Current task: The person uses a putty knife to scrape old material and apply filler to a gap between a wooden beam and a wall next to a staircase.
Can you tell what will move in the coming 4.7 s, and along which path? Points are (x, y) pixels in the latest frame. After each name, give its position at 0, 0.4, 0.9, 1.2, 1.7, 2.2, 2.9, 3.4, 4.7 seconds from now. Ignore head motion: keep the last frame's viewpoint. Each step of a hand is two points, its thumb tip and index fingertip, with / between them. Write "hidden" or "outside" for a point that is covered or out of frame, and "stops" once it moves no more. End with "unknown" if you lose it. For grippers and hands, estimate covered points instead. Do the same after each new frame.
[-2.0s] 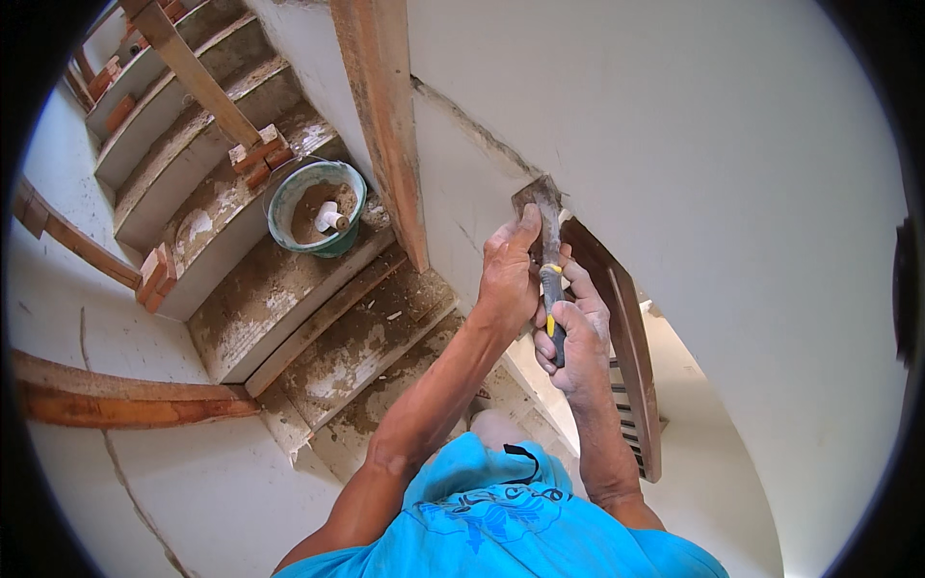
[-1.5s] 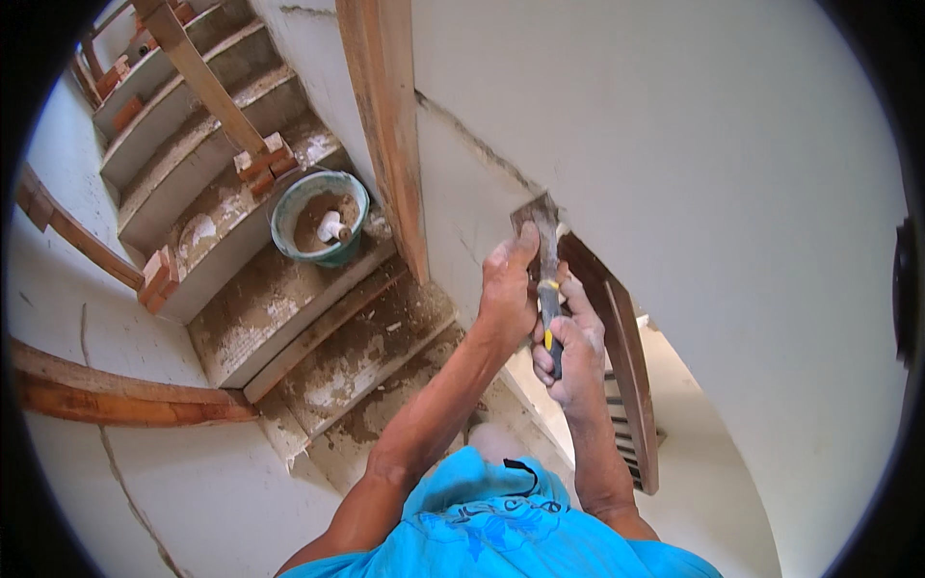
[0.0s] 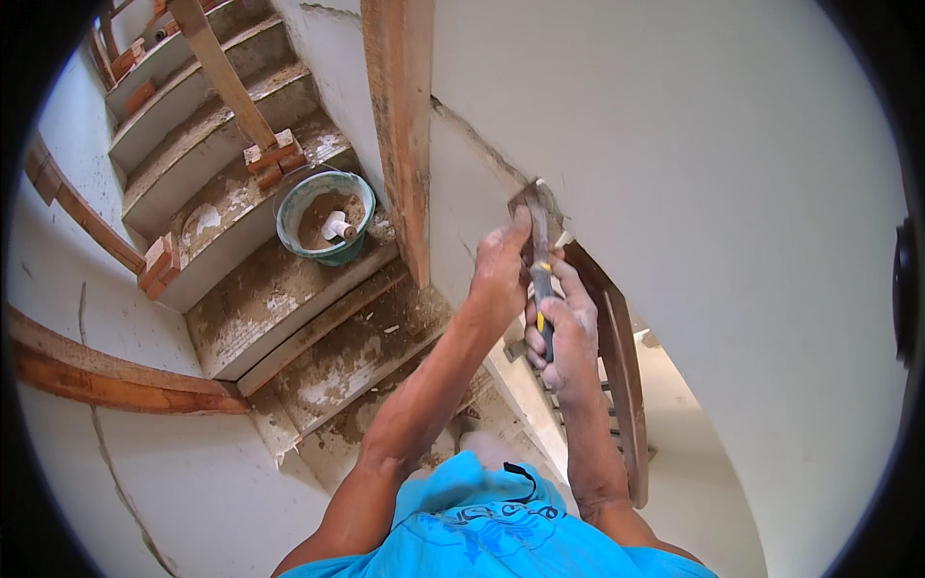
putty knife with gray and yellow handle: (541, 267) (547, 271) (541, 263) (537, 249) (533, 242) (529, 254) (526, 243) (522, 235) (515, 218)
left hand: (520, 211)/(544, 233) (526, 224)/(551, 245) (522, 215)/(548, 236) (518, 204)/(543, 228) (511, 192)/(531, 213) (511, 206)/(533, 231) (509, 194)/(530, 219) (507, 187)/(527, 212) (497, 177)/(517, 204)
right hand: (547, 306)/(546, 256) (548, 306)/(548, 262) (545, 300)/(545, 260) (540, 282)/(541, 242) (534, 271)/(533, 232) (530, 287)/(531, 248) (528, 273)/(531, 234) (523, 266)/(526, 226) (517, 253)/(522, 214)

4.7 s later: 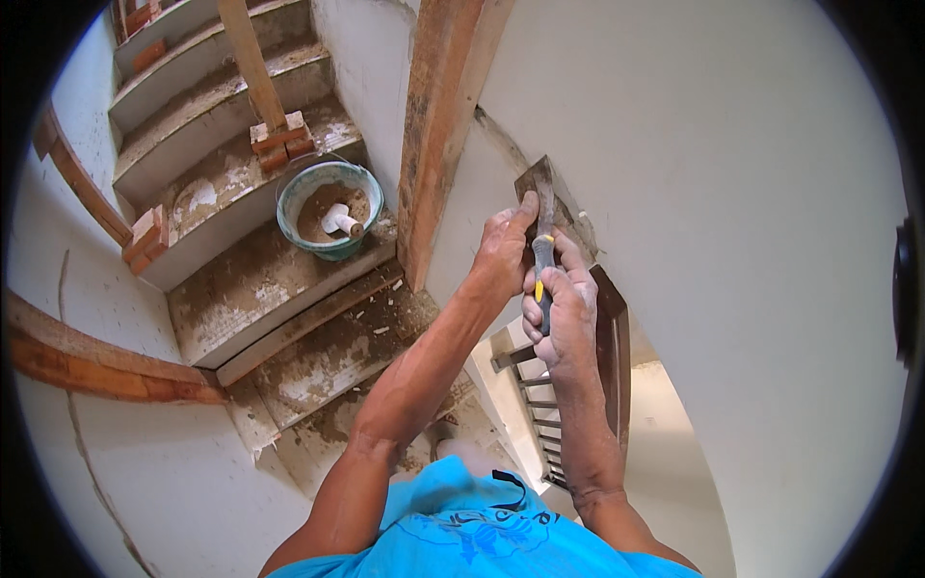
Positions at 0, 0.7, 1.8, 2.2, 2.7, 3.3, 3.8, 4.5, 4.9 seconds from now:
putty knife with gray and yellow handle: (543, 241) (548, 242) (546, 254) (549, 242) (531, 216) (539, 243) (531, 240) (526, 225) (505, 186)
left hand: (530, 198)/(543, 226) (533, 197)/(544, 224) (538, 210)/(546, 237) (536, 196)/(545, 223) (518, 175)/(530, 206) (532, 194)/(539, 221) (524, 195)/(531, 227) (515, 180)/(521, 211) (497, 149)/(502, 179)
right hand: (546, 277)/(549, 238) (556, 276)/(557, 236) (552, 287)/(557, 246) (551, 274)/(556, 231) (536, 247)/(539, 210) (542, 272)/(551, 231) (536, 266)/(543, 228) (534, 251)/(539, 210) (522, 211)/(523, 175)

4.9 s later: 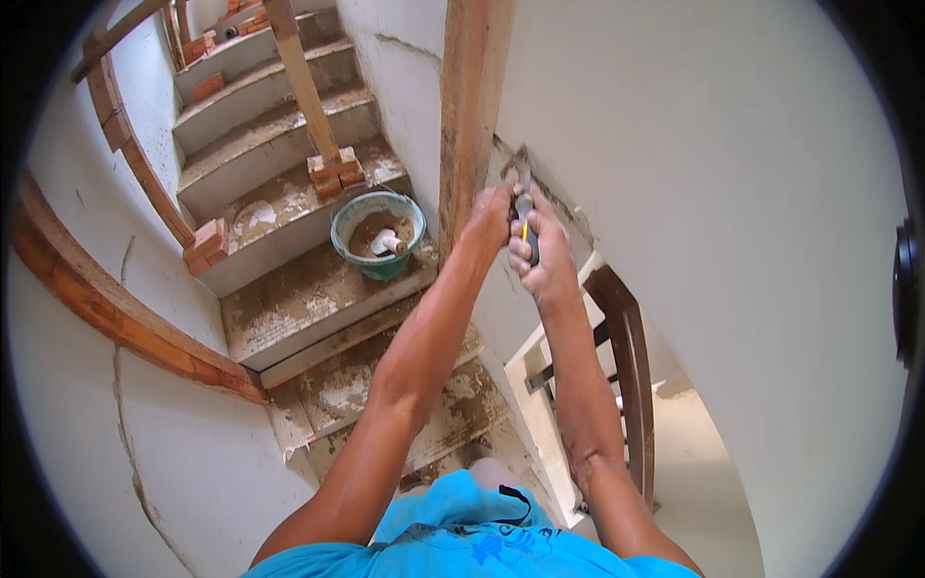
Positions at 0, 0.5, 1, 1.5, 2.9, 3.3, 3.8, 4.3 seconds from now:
putty knife with gray and yellow handle: (523, 199) (529, 215) (553, 234) (543, 215) (519, 170) (527, 199) (520, 196) (516, 189)
left hand: (516, 170)/(522, 195) (520, 183)/(530, 203) (543, 205)/(552, 222) (535, 192)/(545, 209) (506, 152)/(518, 168) (515, 177)/(529, 194) (516, 175)/(525, 190) (510, 168)/(520, 188)
right hand: (536, 216)/(538, 190) (539, 229)/(541, 202) (558, 251)/(561, 219) (546, 231)/(553, 205) (522, 177)/(524, 159) (528, 215)/(533, 188) (521, 201)/(530, 181) (516, 201)/(524, 176)

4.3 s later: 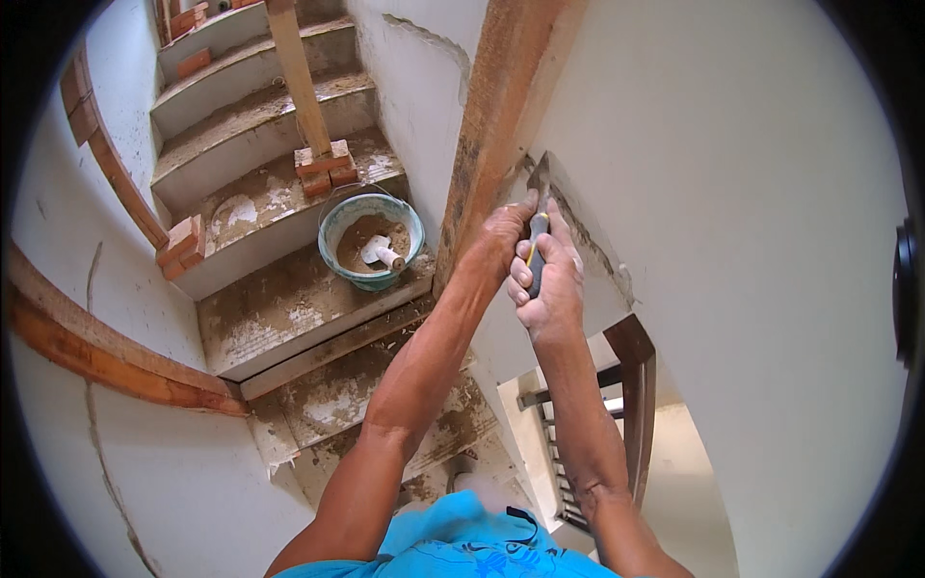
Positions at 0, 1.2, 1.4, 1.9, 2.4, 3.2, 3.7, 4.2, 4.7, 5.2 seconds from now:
putty knife with gray and yellow handle: (539, 220) (532, 202) (537, 230) (539, 221) (528, 217) (534, 229) (532, 210) (529, 218) (538, 225) (535, 231)
right hand: (544, 239)/(551, 206) (545, 206)/(542, 187) (545, 235)/(547, 211) (548, 217)/(547, 199) (545, 213)/(533, 217) (550, 226)/(540, 220) (548, 208)/(537, 208) (553, 208)/(541, 232) (553, 232)/(545, 216) (556, 222)/(541, 238)

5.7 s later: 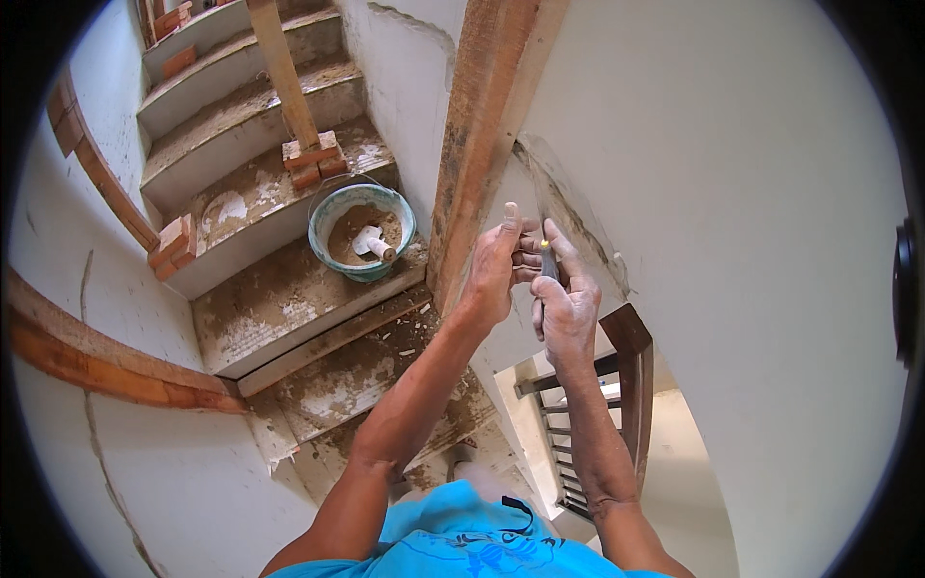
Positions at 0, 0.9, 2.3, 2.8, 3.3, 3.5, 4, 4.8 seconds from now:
putty knife with gray and yellow handle: (546, 251) (532, 225) (515, 208) (517, 215) (516, 207) (526, 198) stops
left hand: (519, 210)/(537, 231) (515, 194)/(530, 212) (526, 193)/(517, 190) (527, 196)/(510, 177) (524, 187)/(516, 179) (528, 180)/(518, 183) (540, 175)/(529, 187) (531, 179)/(523, 184)
right hand: (543, 282)/(547, 228) (547, 248)/(544, 213) (528, 218)/(519, 219) (526, 220)/(517, 201) (524, 208)/(518, 201) (528, 199)/(520, 200) (537, 194)/(529, 201) (533, 198)/(527, 203)

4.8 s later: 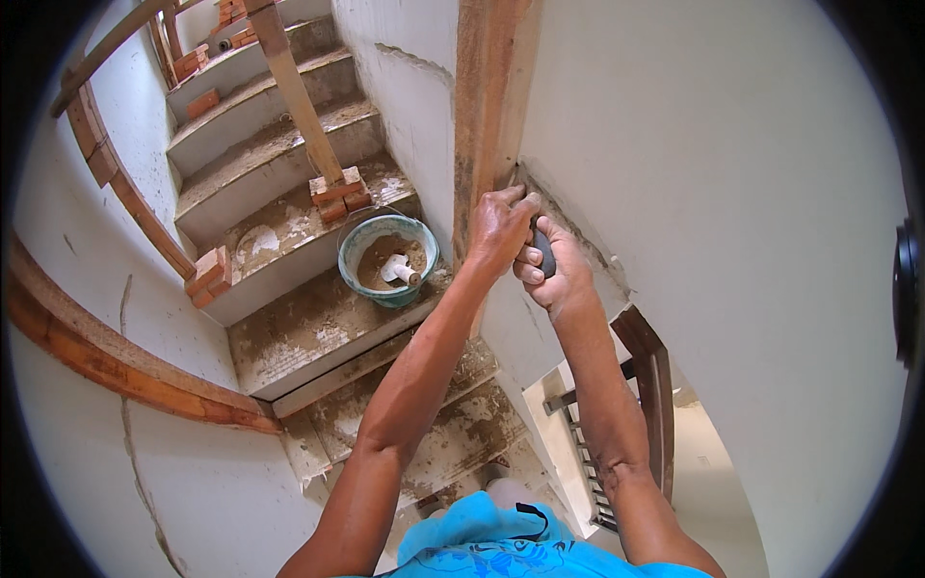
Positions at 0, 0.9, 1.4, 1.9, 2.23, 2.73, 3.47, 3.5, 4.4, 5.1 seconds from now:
putty knife with gray and yellow handle: (530, 220) (526, 215) (533, 213) (528, 218) (527, 228) (525, 224) (606, 347) (609, 346) (602, 330) (598, 315)
left hand: (535, 198)/(530, 204) (531, 196)/(520, 188) (533, 191)/(530, 201) (525, 206)/(523, 217) (535, 206)/(520, 195) (527, 202)/(526, 212) (617, 337)/(605, 305) (618, 336)/(606, 306) (611, 324)/(600, 297) (606, 309)/(594, 280)
right hand: (539, 216)/(534, 220) (530, 208)/(527, 210) (533, 200)/(528, 205) (527, 215)/(523, 220) (536, 225)/(525, 212) (529, 220)/(520, 217) (609, 373)/(609, 331) (611, 371)/(610, 330) (618, 353)/(602, 317) (611, 341)/(595, 306)

